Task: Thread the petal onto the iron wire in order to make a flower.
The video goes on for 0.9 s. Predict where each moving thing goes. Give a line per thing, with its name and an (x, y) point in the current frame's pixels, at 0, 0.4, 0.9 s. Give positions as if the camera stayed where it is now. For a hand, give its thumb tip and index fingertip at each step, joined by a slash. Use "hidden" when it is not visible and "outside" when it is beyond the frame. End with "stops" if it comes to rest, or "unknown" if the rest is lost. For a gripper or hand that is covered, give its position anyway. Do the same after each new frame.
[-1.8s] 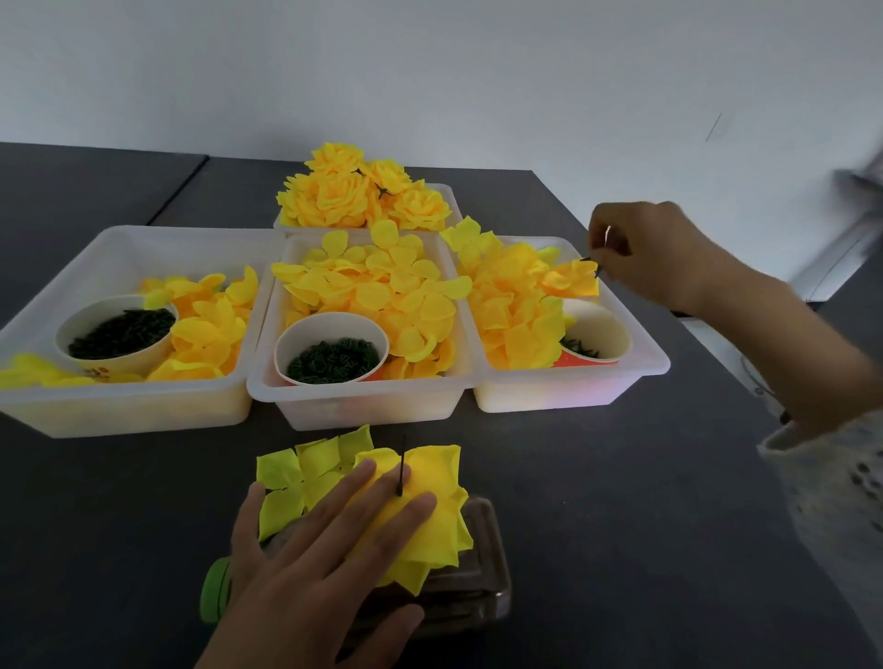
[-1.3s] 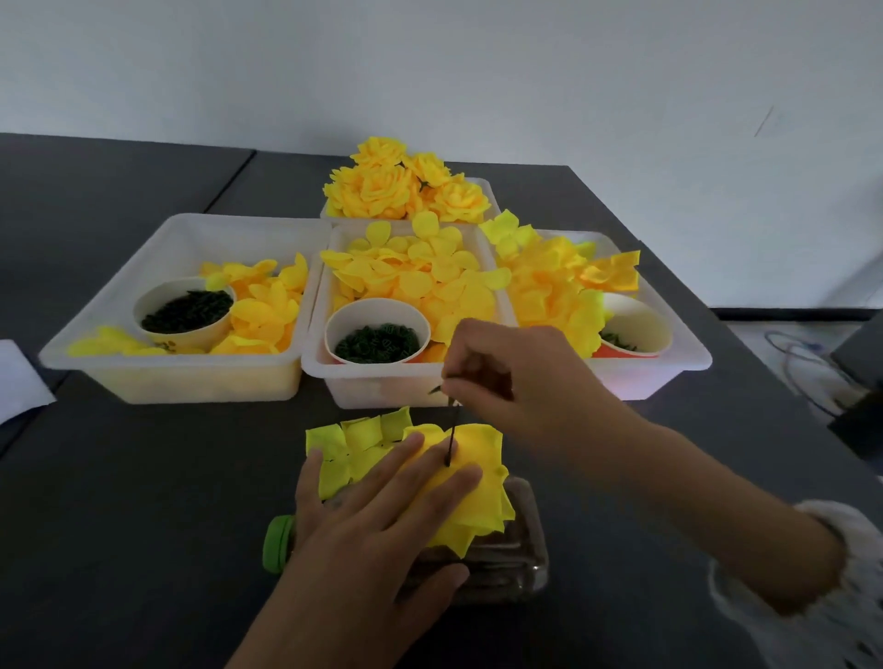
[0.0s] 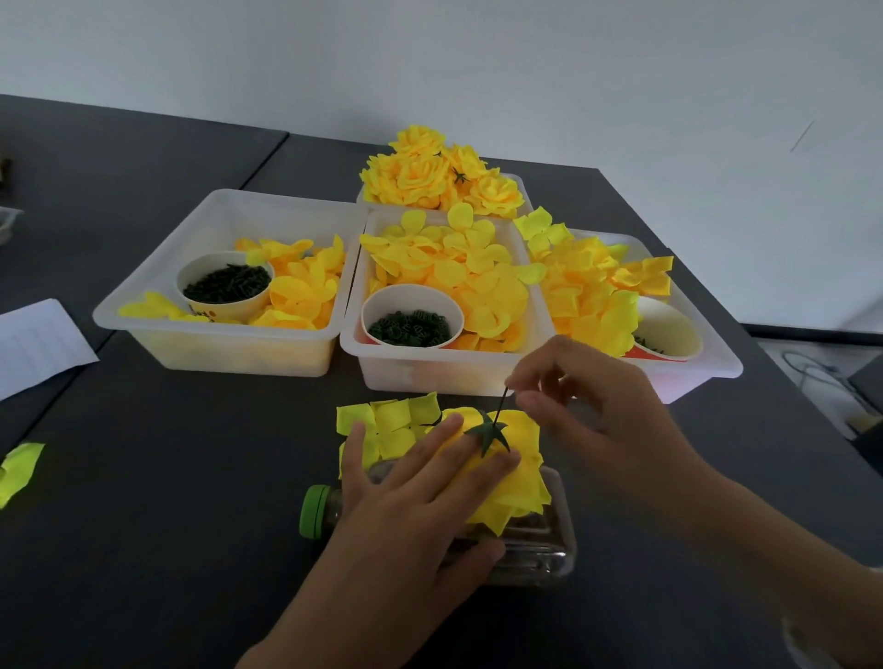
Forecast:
green star-shaped sepal: (488, 433) (488, 444) (485, 452)
left hand: (495, 548)/(505, 459) (497, 565)/(508, 457) (501, 571)/(522, 472)
right hand: (515, 397)/(512, 386) (471, 437)/(483, 441) (466, 446)/(477, 452)

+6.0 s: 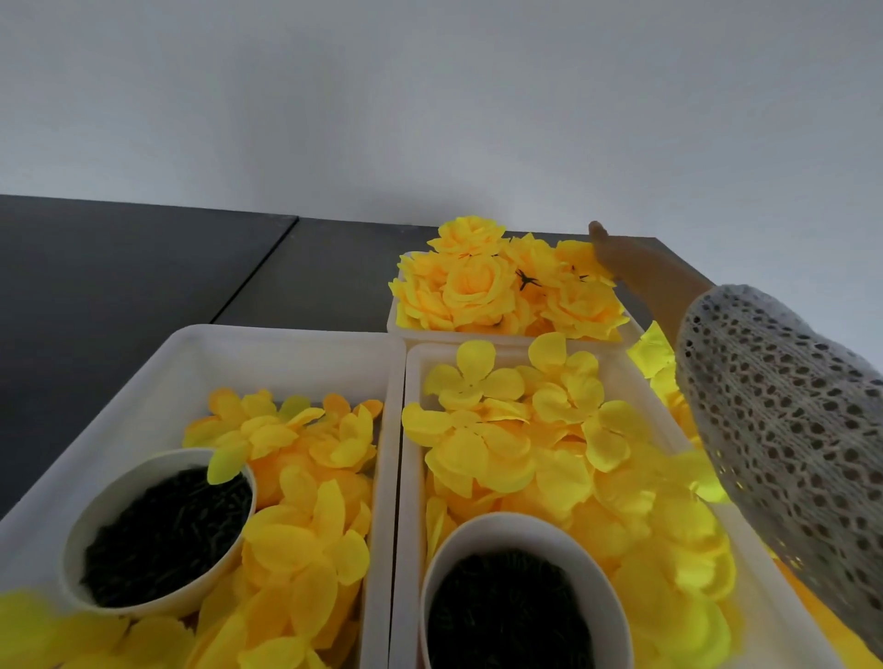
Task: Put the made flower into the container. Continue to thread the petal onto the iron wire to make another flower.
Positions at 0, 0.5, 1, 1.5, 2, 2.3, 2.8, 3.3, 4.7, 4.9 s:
yellow fabric flower: (582, 262) (602, 272) stops
small dark green flower core: hidden hidden hidden hidden hidden (173, 491) outside hidden hidden hidden

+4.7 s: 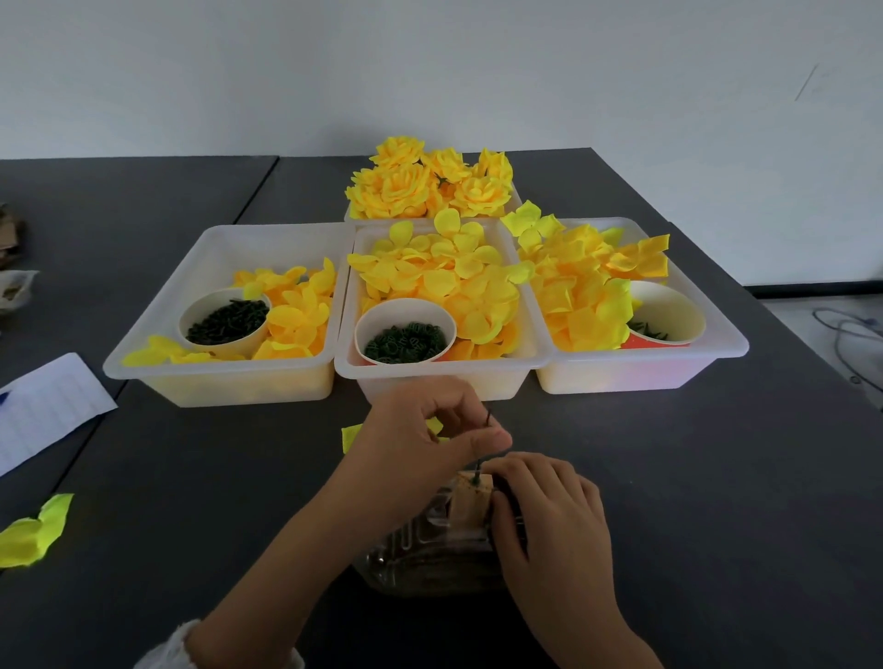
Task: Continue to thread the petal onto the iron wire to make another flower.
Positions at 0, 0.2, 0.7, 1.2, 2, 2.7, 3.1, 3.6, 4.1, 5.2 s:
small dark green flower core: (486, 443) (477, 474) stops
small yellow fabric petal: hidden hidden hidden hidden (295, 256) (529, 384) (513, 415) (505, 428) (516, 413) (517, 417)
left hand: (512, 435)/(499, 439) (497, 469)/(494, 465) (290, 336)/(295, 327) (282, 331)/(294, 324) (285, 250)/(281, 252) (513, 387)/(501, 379) (489, 396)/(489, 363) (490, 414)/(490, 393) (470, 390)/(495, 376) (471, 397)/(484, 358)
right hand: (498, 493)/(484, 477) (494, 495)/(485, 477) (498, 497)/(488, 476) (497, 496)/(485, 474) (494, 500)/(480, 482) (521, 346)/(527, 393) (501, 421)/(507, 458) (530, 407)/(512, 449) (568, 393)/(547, 420) (565, 418)/(585, 433)

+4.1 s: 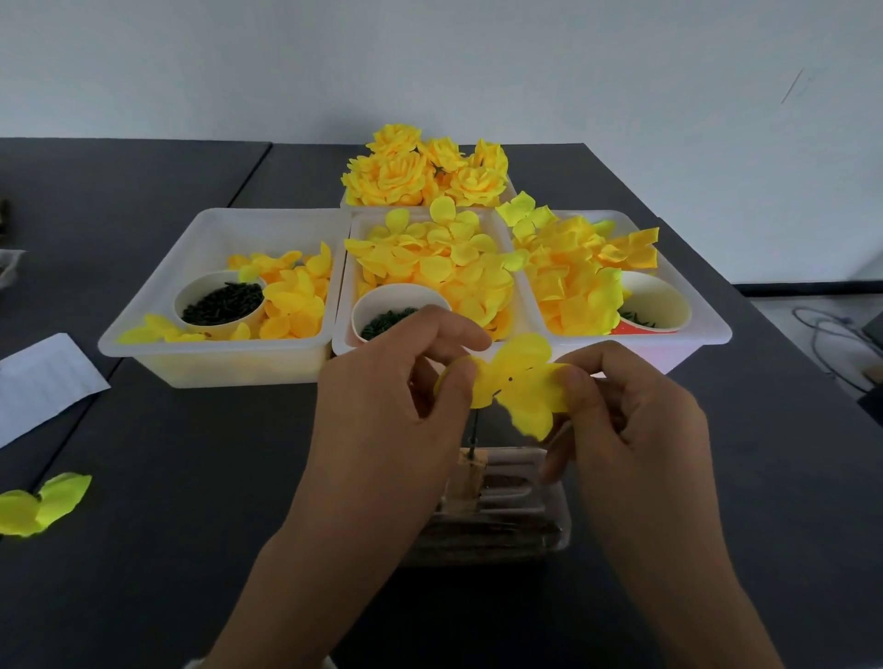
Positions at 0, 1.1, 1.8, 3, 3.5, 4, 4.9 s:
small yellow fabric petal: (515, 382) (517, 385) (510, 450) outside outside outside (533, 616)
left hand: (472, 360)/(496, 345) (472, 367)/(486, 328) (475, 416)/(472, 392) outside/(533, 581) outside outside/(540, 620) (467, 567)/(474, 549)
right hand: (564, 364)/(544, 390) (562, 386)/(580, 400) (562, 438)/(593, 450) outside (707, 667)/(558, 657) outside outside/(604, 577)

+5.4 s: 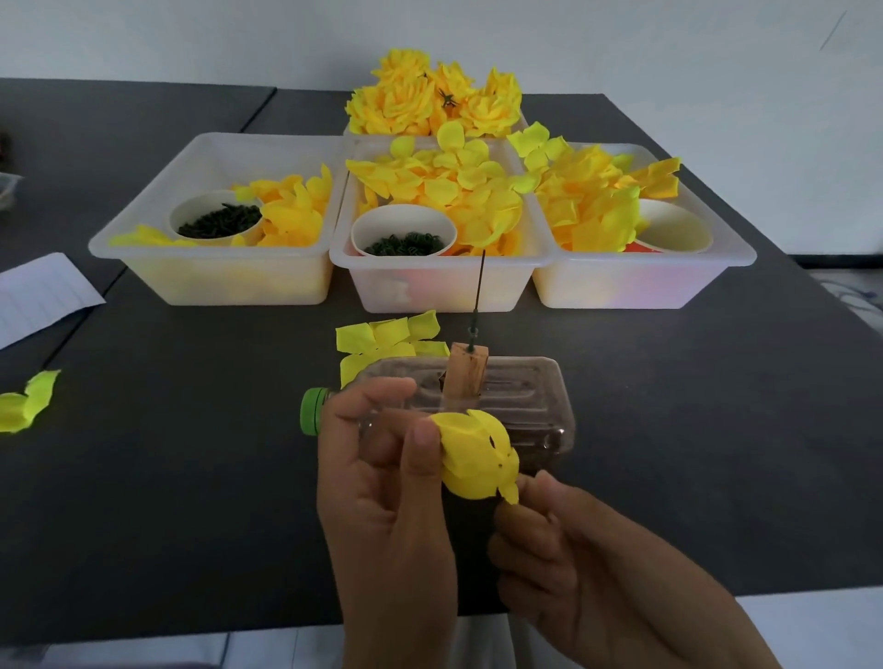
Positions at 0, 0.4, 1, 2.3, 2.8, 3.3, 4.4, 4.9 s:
small yellow fabric petal: (479, 454) (484, 445) (487, 358) (478, 315) (477, 348) (475, 343) (469, 348) (481, 353)
left hand: (418, 405)/(415, 386) (410, 392)/(393, 380) (459, 318)/(461, 294) (439, 292)/(442, 276) (441, 317)/(447, 306) (506, 326)/(517, 320) (480, 357)/(441, 274) (482, 317)/(501, 348)
right hand: (506, 489)/(478, 495) (530, 478)/(482, 459) (549, 356)/(539, 373) (515, 284)/(497, 321) (507, 325)/(504, 368) (556, 321)/(537, 346) (565, 337)/(565, 280) (502, 212)/(472, 216)

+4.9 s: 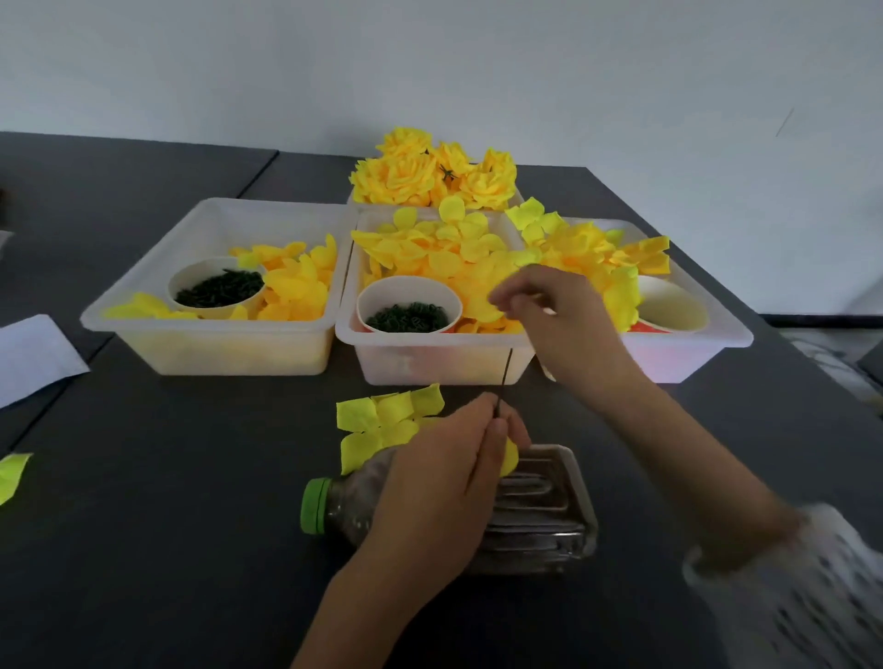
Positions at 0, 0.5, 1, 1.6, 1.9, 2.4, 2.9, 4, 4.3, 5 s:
small yellow fabric petal: (502, 451) (499, 446) (489, 451) (488, 447) (489, 447) (489, 447) (491, 449) (491, 452) (480, 458) (480, 458)
green plastic petal support: hidden hidden hidden (518, 330) (501, 360) (502, 363) (491, 420) (490, 433) stops
large yellow fabric petal: hidden hidden hidden hidden hidden hidden hidden hidden (500, 267) (507, 338)
left hand: (504, 414)/(523, 446) (551, 482)/(532, 420) (484, 463)/(496, 403) (516, 424)/(523, 443) (514, 425)/(519, 444) (516, 425)/(522, 441) (533, 447)/(514, 430) (543, 439)/(488, 390) (456, 383)/(421, 322) (446, 367)/(480, 408)
right hand: (517, 299)/(487, 303) (411, 323)/(406, 326) (420, 318)/(411, 321) (522, 323)/(505, 338) (494, 348)/(491, 360) (498, 350)/(493, 354) (472, 412)/(489, 417) (498, 300)/(492, 294) (516, 224)/(522, 239) (534, 297)/(528, 323)

